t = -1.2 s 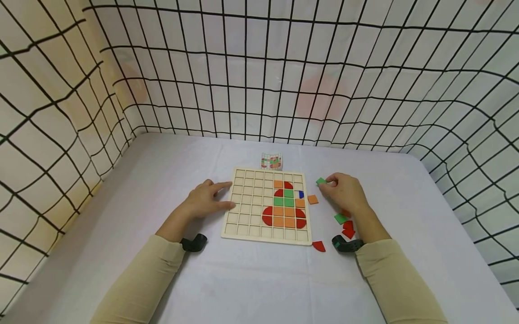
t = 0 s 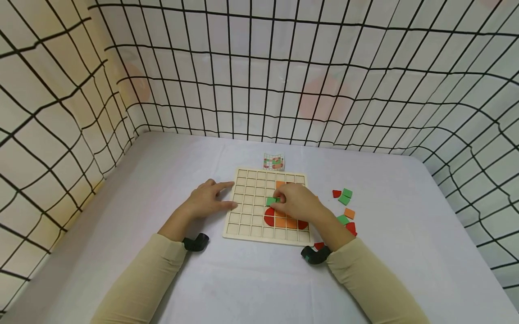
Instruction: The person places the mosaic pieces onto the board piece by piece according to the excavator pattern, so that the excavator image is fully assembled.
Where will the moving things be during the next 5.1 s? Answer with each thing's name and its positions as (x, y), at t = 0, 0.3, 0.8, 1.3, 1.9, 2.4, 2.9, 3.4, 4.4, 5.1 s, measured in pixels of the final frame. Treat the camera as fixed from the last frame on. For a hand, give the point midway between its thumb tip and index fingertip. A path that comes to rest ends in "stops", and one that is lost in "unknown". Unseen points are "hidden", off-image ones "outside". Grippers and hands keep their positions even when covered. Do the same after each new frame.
green square tile: (347, 193) (347, 193) (347, 193) (347, 193) (347, 193) (347, 192) (347, 192) (336, 188) (280, 190) (271, 192)
right hand: (275, 203) (274, 203) (275, 202) (301, 193) (354, 193) (354, 196) (354, 196) (343, 192) (287, 192) (276, 192)

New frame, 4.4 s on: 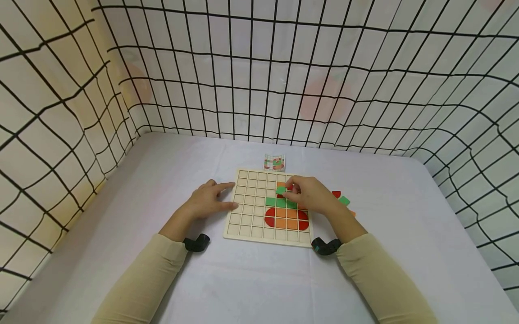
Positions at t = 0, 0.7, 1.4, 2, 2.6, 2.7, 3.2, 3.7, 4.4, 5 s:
red quarter-circle tile: (337, 193) (337, 193) (336, 193) (336, 193) (337, 193) (337, 193) (332, 195) (332, 197) (331, 197) (311, 191)
right hand: (288, 193) (277, 193) (296, 189) (336, 193) (339, 197) (339, 198) (338, 196) (337, 202) (335, 199) (315, 193)

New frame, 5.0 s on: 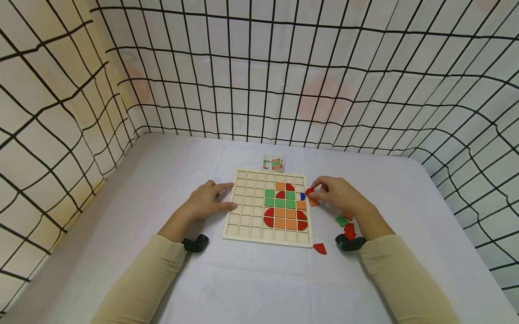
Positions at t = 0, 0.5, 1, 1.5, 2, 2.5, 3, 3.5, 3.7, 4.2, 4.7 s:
red quarter-circle tile: (310, 191) (282, 187) (271, 185) stops
orange square tile: (314, 202) (314, 202) (314, 202) (314, 202) (314, 202) (314, 202) (313, 201) (314, 200) (314, 198) (296, 196) (269, 194)
right hand: (313, 193) (285, 188) (274, 185) (276, 185) (297, 185) (317, 201) (320, 204) (321, 203) (320, 201) (302, 199) (275, 196)

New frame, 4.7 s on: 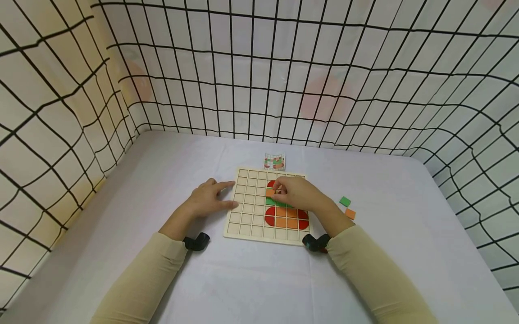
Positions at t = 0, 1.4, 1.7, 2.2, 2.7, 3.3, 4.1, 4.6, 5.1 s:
green square tile: (345, 202) (345, 202) (345, 202) (345, 202) (345, 202) (344, 200) (344, 200) (332, 196) (312, 195)
right hand: (276, 195) (266, 192) (273, 191) (308, 187) (344, 194) (351, 203) (350, 203) (338, 200) (319, 198)

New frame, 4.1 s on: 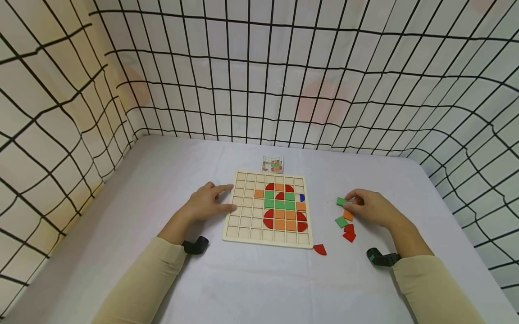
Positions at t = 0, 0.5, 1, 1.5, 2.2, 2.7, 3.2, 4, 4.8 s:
green square tile: (341, 202) (329, 198) (310, 197) (290, 196) (260, 194) (251, 192) stops
right hand: (347, 204) (335, 201) (316, 199) (295, 200) (265, 196) (257, 193) (255, 193) (294, 194) (347, 211)

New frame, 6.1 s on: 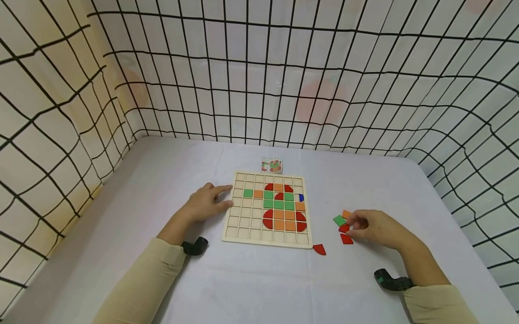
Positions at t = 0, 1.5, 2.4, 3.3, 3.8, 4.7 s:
red quarter-circle tile: (345, 229) (294, 199) (255, 194) (238, 192) stops
right hand: (349, 231) (298, 203) (260, 196) (243, 193) (244, 192) (307, 195)

